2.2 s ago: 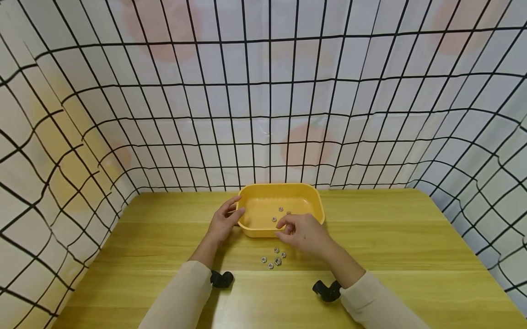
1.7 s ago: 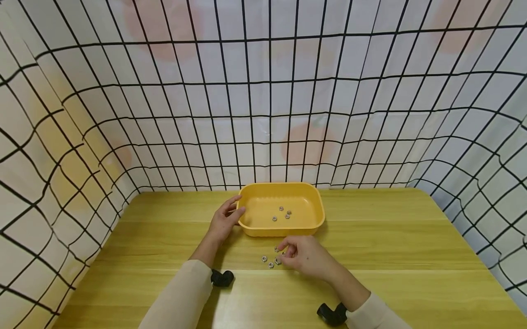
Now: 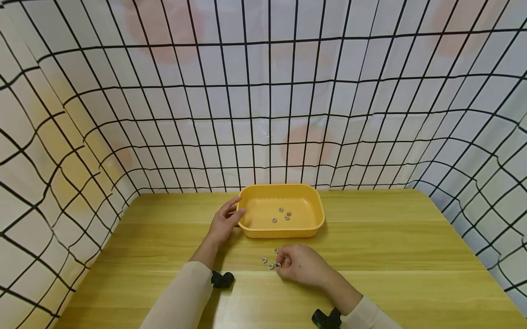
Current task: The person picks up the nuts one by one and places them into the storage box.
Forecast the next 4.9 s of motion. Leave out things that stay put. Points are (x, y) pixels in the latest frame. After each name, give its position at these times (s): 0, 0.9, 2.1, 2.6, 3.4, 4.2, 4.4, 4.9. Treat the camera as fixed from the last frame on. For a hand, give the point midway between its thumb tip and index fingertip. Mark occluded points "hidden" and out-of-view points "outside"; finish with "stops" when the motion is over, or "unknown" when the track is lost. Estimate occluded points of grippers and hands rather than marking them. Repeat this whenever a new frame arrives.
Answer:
large silver hex nut: (278, 265) (286, 236) (282, 211) (282, 214) (283, 219) stops
right hand: (281, 268) (289, 239) (286, 215) (284, 213) (285, 209) (284, 229) (285, 237) (288, 254)

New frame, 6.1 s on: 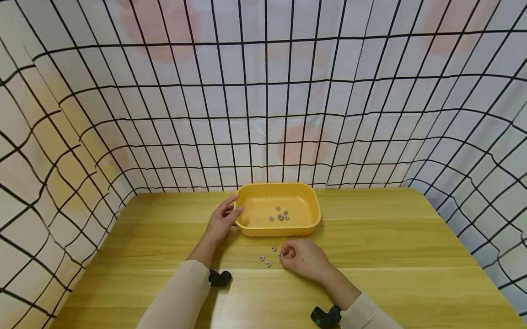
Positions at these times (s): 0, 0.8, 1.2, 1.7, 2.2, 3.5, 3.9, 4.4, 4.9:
small silver hex nut: (282, 256) (280, 254) (283, 249) (283, 236) (281, 216) (272, 206) (272, 204) (262, 214) (262, 214)
right hand: (284, 258) (283, 255) (285, 251) (286, 238) (285, 219) (275, 207) (274, 205) (272, 205) (269, 223)

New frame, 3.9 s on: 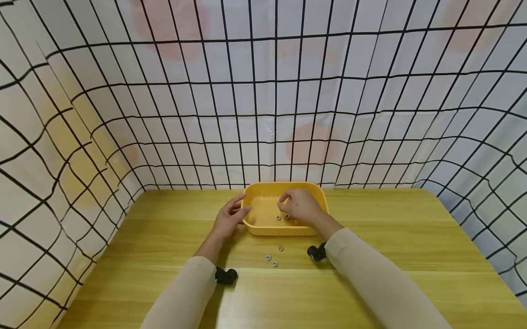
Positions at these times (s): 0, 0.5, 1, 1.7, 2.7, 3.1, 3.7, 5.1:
small silver hex nut: (279, 204) (269, 213) stops
small silver hex nut: (281, 249) (281, 249) (281, 249) (281, 249) (280, 252) (280, 252) (284, 250) (298, 203)
right hand: (282, 205) (280, 204) (277, 223) (289, 250) (284, 254) (283, 254) (287, 253) (301, 205)

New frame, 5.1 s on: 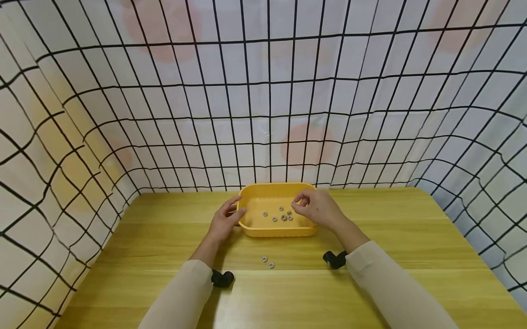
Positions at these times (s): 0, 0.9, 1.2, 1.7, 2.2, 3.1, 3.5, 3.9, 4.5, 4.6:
right hand: (297, 206) (291, 196) (293, 196) (292, 197) (280, 215) (273, 260) stops

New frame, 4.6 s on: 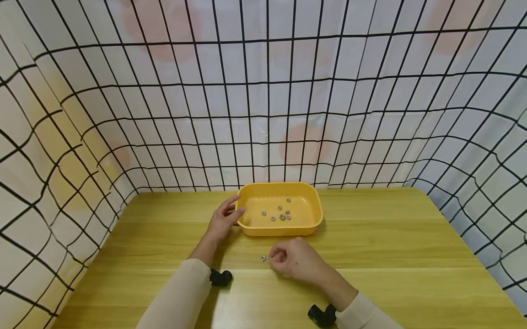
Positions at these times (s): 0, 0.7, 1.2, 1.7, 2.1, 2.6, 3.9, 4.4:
small silver hex nut: (271, 260) (280, 237) (282, 216) (273, 210) (266, 212) (264, 210) (270, 215) (270, 215)
right hand: (273, 262) (284, 239) (286, 219) (277, 211) (270, 213) (267, 211) (263, 248) (268, 260)

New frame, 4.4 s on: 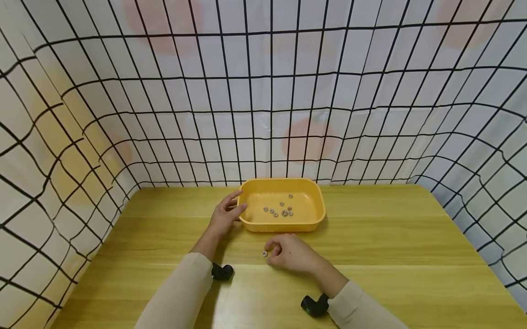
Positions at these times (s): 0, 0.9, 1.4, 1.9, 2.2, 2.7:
small silver hex nut: (265, 254) (270, 251) (291, 227) (299, 204) (297, 195) (294, 194)
right hand: (269, 256) (273, 253) (294, 231) (302, 206) (301, 197) (298, 195)

